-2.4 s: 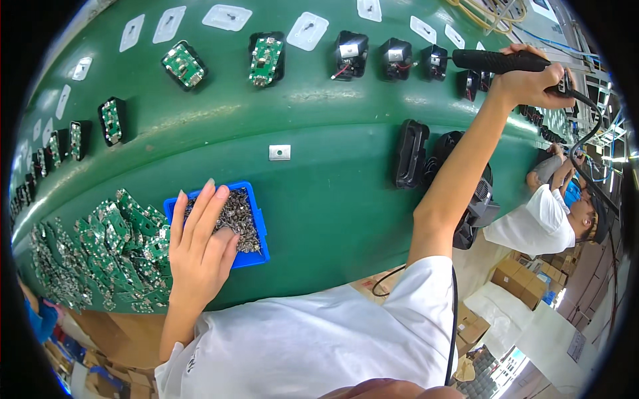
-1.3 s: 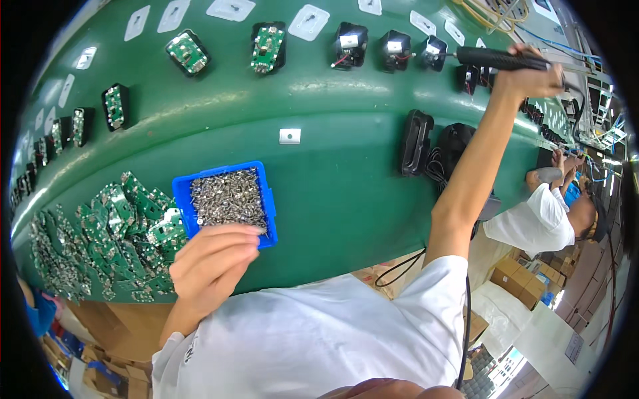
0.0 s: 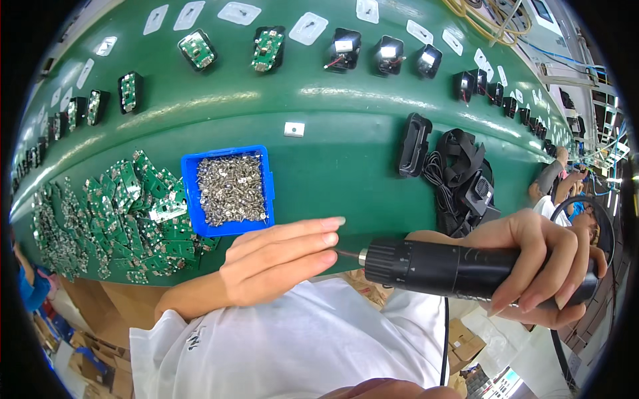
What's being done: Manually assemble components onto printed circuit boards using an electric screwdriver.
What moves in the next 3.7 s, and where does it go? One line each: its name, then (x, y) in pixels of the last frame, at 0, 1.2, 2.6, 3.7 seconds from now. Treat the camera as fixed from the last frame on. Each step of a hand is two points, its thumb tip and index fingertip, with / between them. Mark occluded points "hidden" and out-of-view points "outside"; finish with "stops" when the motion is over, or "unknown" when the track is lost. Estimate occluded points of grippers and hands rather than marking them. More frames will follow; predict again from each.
black electric screwdriver: (469, 271) (517, 86) (451, 270) (486, 249)
small silver screw: hidden hidden (298, 275) (383, 186)
left hand: (325, 252)/(338, 253) (243, 195)/(238, 197) (288, 276)/(287, 270) (172, 154)/(169, 147)
right hand: (563, 334)/(598, 281) (555, 84)/(563, 94) (575, 337)/(581, 299) (546, 359)/(566, 346)

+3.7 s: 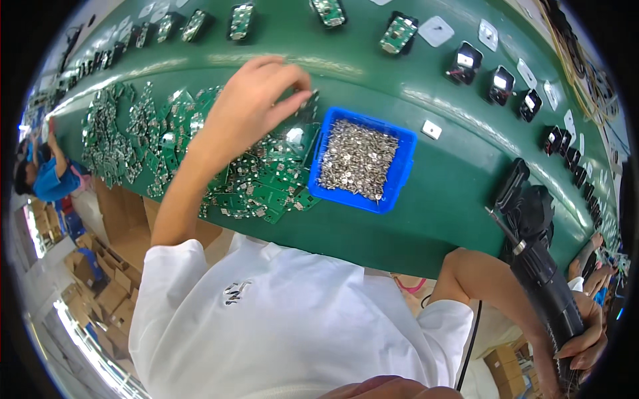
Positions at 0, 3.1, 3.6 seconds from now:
black electric screwdriver: (546, 289) (543, 316) (534, 321)
green circuit board: (306, 106) (429, 46) (429, 46)
green circuit board: hidden (496, 92) (497, 71)
small silver screw: (487, 208) (521, 215) (517, 217)
left hand: (303, 100)/(303, 91) (460, 110)/(473, 127) (468, 94)/(479, 105)

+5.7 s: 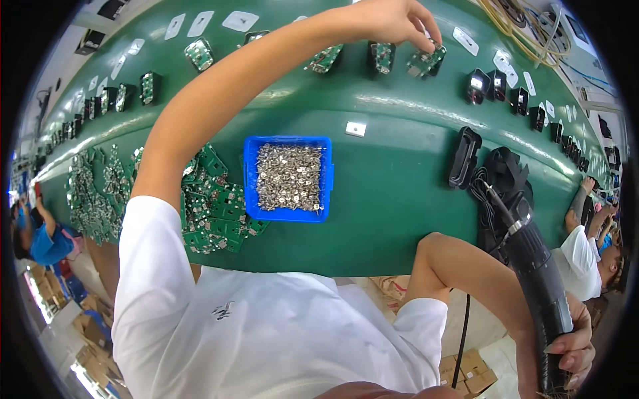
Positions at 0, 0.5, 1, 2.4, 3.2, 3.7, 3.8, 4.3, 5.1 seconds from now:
black electric screwdriver: (539, 284) (540, 282) (580, 231) (547, 91) (543, 92) (538, 84) (542, 91) (511, 244) (505, 243)
green circuit board: (425, 61) (421, 54) (395, 55) stops
small silver screw: hidden hidden hidden hidden hidden hidden hidden (372, 222) (382, 240)
left hand: (428, 48)/(431, 47) (424, 44)/(424, 39) (284, 203)/(286, 199) (295, 201)/(301, 198) (294, 198)/(300, 198) (292, 203)/(300, 203) (295, 201)/(306, 196) (357, 233)/(375, 216) (366, 253)/(387, 239)

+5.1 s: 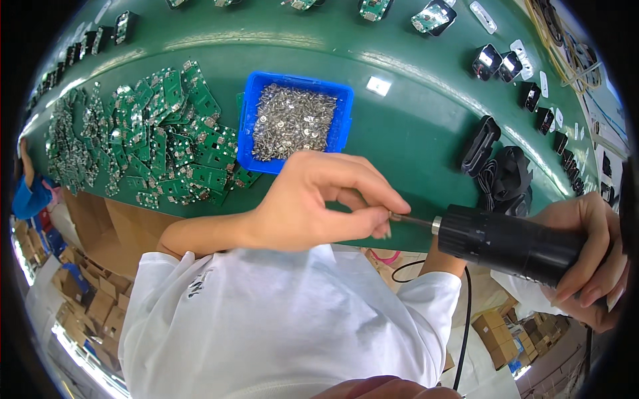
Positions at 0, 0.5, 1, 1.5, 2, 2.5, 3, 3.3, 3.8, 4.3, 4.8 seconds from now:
black electric screwdriver: (519, 249) (511, 254) (605, 183) (579, 121) (574, 123) (573, 120) (573, 106) (598, 189) (528, 268) (503, 267) (494, 279)
left hand: (372, 227)/(400, 216) (363, 220)/(395, 204) (289, 153)/(305, 141) (287, 149)/(296, 144) (294, 149)/(303, 144) (301, 149)/(307, 142) (307, 153)/(310, 146) (307, 149)/(306, 142) (310, 146)/(317, 139) (359, 206)/(371, 194) (368, 239)/(374, 224)

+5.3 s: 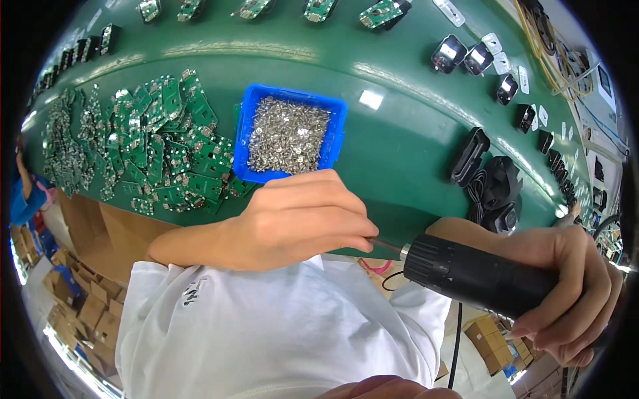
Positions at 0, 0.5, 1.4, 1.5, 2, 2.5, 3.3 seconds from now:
black electric screwdriver: (489, 281) (542, 252) (569, 139) (569, 140) (562, 124) (563, 138) (501, 279)
left hand: (362, 254)/(371, 237) (352, 201)/(358, 144) (295, 156)/(300, 145) (296, 157)/(301, 145) (297, 157)/(302, 145) (303, 155)/(302, 150) (340, 244)/(343, 230)
right hand: (568, 368)/(576, 348) (579, 361)/(600, 317) (598, 147)/(603, 170) (597, 146)/(603, 169) (585, 121)/(597, 144) (595, 165)/(598, 179) unknown

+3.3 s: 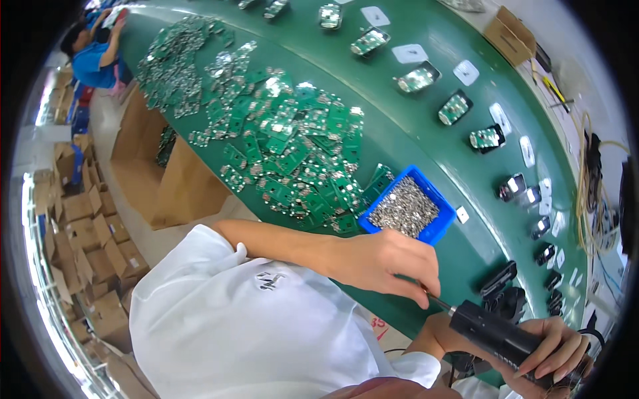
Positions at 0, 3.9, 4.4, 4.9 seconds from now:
black electric screwdriver: (509, 342) hidden hidden (511, 375)
green circuit board: hidden (391, 150) (421, 139) (514, 180)
small silver screw: (426, 292) hidden hidden (502, 289)
left hand: (419, 298)/(431, 289) (384, 150)/(397, 143) (405, 142)/(411, 135) (492, 181)/(503, 178)

